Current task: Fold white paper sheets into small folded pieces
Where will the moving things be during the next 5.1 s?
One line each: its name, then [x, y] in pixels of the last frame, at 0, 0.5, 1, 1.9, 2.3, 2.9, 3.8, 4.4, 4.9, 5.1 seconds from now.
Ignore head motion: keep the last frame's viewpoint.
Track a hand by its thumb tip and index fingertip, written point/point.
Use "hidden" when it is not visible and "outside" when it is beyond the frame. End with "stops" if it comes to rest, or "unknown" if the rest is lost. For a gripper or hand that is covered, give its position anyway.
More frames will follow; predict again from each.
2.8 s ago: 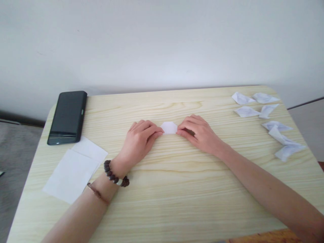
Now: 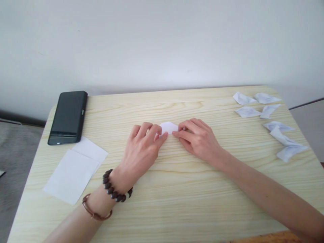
folded white paper: [169, 128] [168, 128] [166, 124] [169, 132] [171, 137] [175, 146] [165, 145] [159, 138] [164, 139] [166, 137]
left hand: [159, 138]/[168, 136] [150, 139]/[158, 141] [151, 136]/[155, 129] [163, 136]/[166, 133] [169, 148]/[169, 148] [152, 141]/[156, 149] [155, 136]/[154, 145] [148, 130]/[144, 143] [158, 135]/[158, 137] [169, 147]/[169, 135]
right hand: [178, 135]/[174, 137] [179, 134]/[174, 136] [181, 133]/[175, 134] [176, 134]/[174, 133] [175, 150]/[172, 149] [181, 144]/[180, 148] [182, 139]/[185, 146] [182, 137]/[183, 133] [178, 137]/[177, 136] [176, 138]/[177, 138]

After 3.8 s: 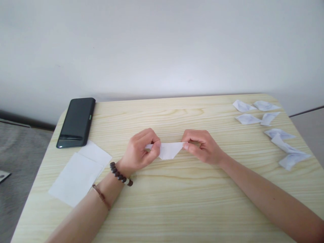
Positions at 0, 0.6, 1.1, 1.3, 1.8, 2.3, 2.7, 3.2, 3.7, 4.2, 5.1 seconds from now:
folded white paper: [168, 150] [162, 143] [167, 144] [168, 142] [163, 142] [165, 146] [162, 140] [174, 140] [159, 146] [165, 142] [174, 136]
left hand: [158, 142]/[157, 150] [151, 136]/[148, 148] [161, 141]/[161, 142] [171, 152]/[171, 141] [165, 142]/[166, 143] [171, 148]/[172, 142] [163, 143]/[173, 143] [167, 146]/[174, 143] [168, 144]/[170, 142] [169, 147]/[173, 147] [161, 144]/[174, 140]
right hand: [184, 145]/[186, 151] [184, 142]/[185, 139] [180, 142]/[179, 142] [179, 144]/[179, 144] [181, 143]/[180, 142] [179, 145]/[180, 145] [178, 146]/[178, 146] [181, 144]/[180, 142] [180, 145]/[176, 143] [177, 146]/[177, 147] [179, 141]/[180, 138]

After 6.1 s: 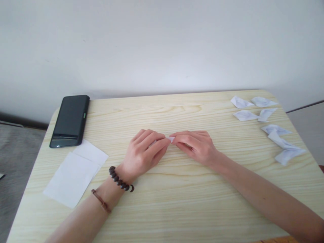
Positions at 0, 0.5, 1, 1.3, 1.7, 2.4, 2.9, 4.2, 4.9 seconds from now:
folded white paper: [170, 139] [172, 141] [172, 144] [169, 146] [173, 146] [161, 145] [157, 148] [167, 143] [161, 150]
left hand: [166, 145]/[170, 144] [167, 146]/[171, 144] [169, 147]/[172, 144] [169, 148]/[170, 145] [169, 149]/[172, 147] [170, 148]/[166, 139] [167, 147]/[168, 147] [168, 146]/[170, 142] [171, 151]/[171, 146]

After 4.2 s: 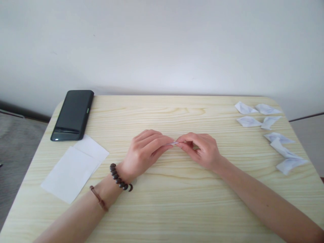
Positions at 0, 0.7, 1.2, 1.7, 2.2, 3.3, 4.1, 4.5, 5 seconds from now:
folded white paper: [170, 144] [164, 150] [159, 166] [163, 164] [157, 166] [161, 154] [176, 140] [183, 140] [182, 144]
left hand: [170, 147]/[173, 143] [174, 152]/[173, 148] [174, 154]/[174, 157] [175, 155]/[178, 156] [174, 152]/[171, 161] [174, 154]/[174, 156] [169, 143]/[168, 143] stops
right hand: [179, 145]/[179, 144] [181, 144]/[181, 143] [178, 153]/[179, 154] [179, 151]/[180, 153] [178, 156]/[175, 155] [178, 156]/[182, 161] [185, 141]/[184, 131] [182, 144]/[183, 141] [180, 148]/[179, 146]

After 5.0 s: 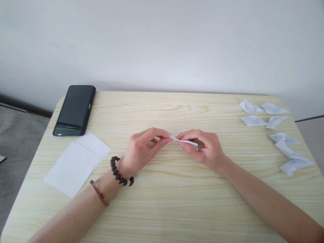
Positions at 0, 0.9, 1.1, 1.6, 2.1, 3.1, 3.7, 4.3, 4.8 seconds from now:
folded white paper: [184, 142] [183, 139] [184, 139] [181, 135] [174, 127] [176, 130] stops
left hand: [170, 140]/[169, 138] [168, 139]/[170, 142] [169, 138]/[165, 132] [168, 138]/[165, 138] [157, 125]/[158, 130] [160, 133]/[163, 139] [161, 137]/[164, 141] [162, 137]/[163, 139] [156, 134]/[158, 136]
right hand: [182, 146]/[182, 144] [181, 142]/[182, 143] [180, 143]/[180, 137] [175, 139]/[175, 133] [167, 128]/[169, 128] [165, 136]/[167, 129] [162, 140]/[167, 131] [162, 137]/[169, 129] [163, 135]/[167, 132]

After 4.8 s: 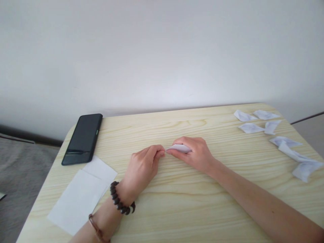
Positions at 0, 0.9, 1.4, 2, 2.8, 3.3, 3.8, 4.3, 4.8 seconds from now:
folded white paper: [180, 148] [173, 143] [168, 144] [165, 147] [168, 148] [167, 150] [168, 156] [168, 158] [169, 153]
left hand: [162, 152]/[164, 153] [159, 145]/[162, 146] [167, 153]/[164, 142] [164, 148]/[164, 140] [163, 148]/[164, 142] [165, 153]/[166, 138] [162, 154]/[166, 145] [168, 156]/[168, 142] [169, 151]/[167, 141]
right hand: [169, 152]/[172, 148] [175, 145]/[177, 148] [174, 148]/[176, 147] [171, 158]/[174, 148] [175, 150]/[174, 150] [172, 151]/[178, 158] [173, 152]/[174, 155] [172, 156]/[174, 154] [174, 152]/[176, 149]

